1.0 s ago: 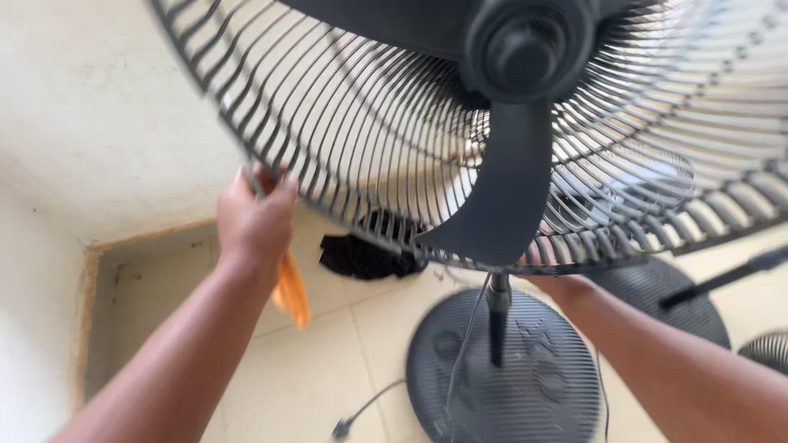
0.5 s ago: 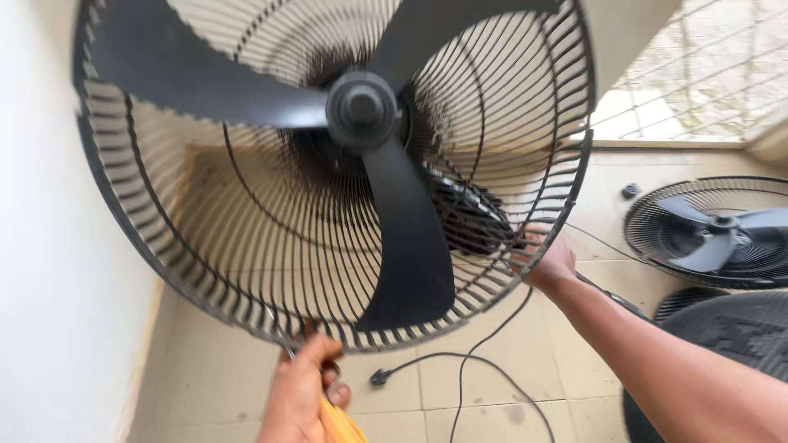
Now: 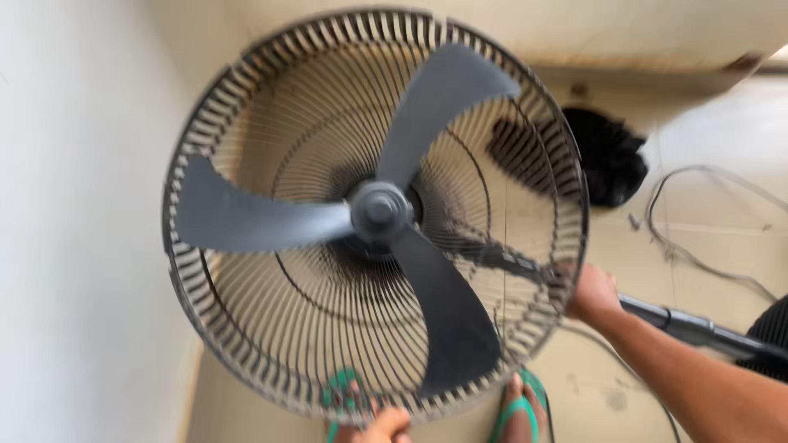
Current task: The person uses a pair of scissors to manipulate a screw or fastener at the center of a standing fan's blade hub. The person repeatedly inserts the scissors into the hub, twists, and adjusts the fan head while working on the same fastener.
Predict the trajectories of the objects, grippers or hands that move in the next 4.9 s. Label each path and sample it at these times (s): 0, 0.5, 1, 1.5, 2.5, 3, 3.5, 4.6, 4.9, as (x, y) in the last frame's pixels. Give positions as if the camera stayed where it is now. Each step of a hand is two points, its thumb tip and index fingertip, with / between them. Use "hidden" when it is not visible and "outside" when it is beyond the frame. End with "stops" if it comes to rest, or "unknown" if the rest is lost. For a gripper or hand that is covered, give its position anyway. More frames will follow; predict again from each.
black three-blade standing fan: (388, 215) (342, 247) (326, 255) (297, 259) (317, 274) (317, 274) (324, 245) (328, 254) (329, 256)
orange-handled scissors: (379, 426) outside outside outside (337, 401) (399, 387) (374, 349) (378, 341) (381, 340)
left hand: (370, 416)/(356, 406) (365, 412)/(359, 420) (352, 423)/(353, 437) (316, 393)/(318, 406) (345, 323)/(354, 330) (401, 320)/(405, 347) (355, 298)/(337, 249) (361, 302)/(336, 265) (359, 304)/(336, 266)
right hand: (545, 294)/(545, 279) (508, 306)/(508, 305) (497, 275)/(497, 261) (364, 323)/(391, 287) (380, 347)/(383, 338) (365, 396)/(395, 356) (372, 317)/(371, 326) (376, 306)/(367, 327) (377, 306)/(369, 328)

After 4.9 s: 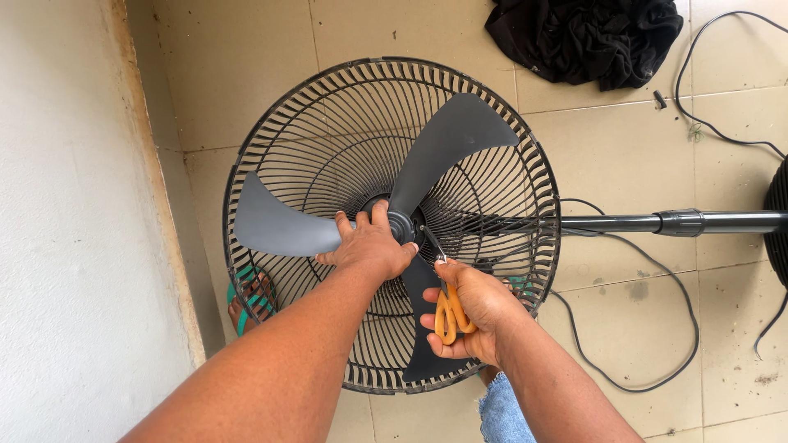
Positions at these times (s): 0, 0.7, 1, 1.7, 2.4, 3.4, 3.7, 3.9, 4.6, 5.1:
black three-blade standing fan: (399, 224) (403, 223) (401, 224) (405, 231) (405, 224) (404, 227) (409, 231) (385, 233) stops
orange-handled scissors: (448, 295) (449, 294) (446, 295) (429, 262) (458, 238) (456, 237) (444, 259) (424, 256) (434, 237) (441, 224)
left hand: (416, 248)/(383, 202) (419, 245)/(386, 199) (416, 249)/(387, 201) (409, 257)/(393, 207) (411, 250)/(386, 202) (410, 250)/(390, 201) (404, 217)/(390, 201) (436, 228)/(431, 247) (435, 229)/(440, 241) (423, 226)/(440, 250)
right hand: (444, 262)/(433, 279) (446, 262)/(435, 278) (440, 269)/(436, 270) (440, 287)/(430, 259) (464, 212)/(516, 217) (459, 197)/(495, 190) (439, 248)/(465, 222) (424, 247)/(449, 210) (417, 246)/(441, 205) (452, 260)/(455, 215)

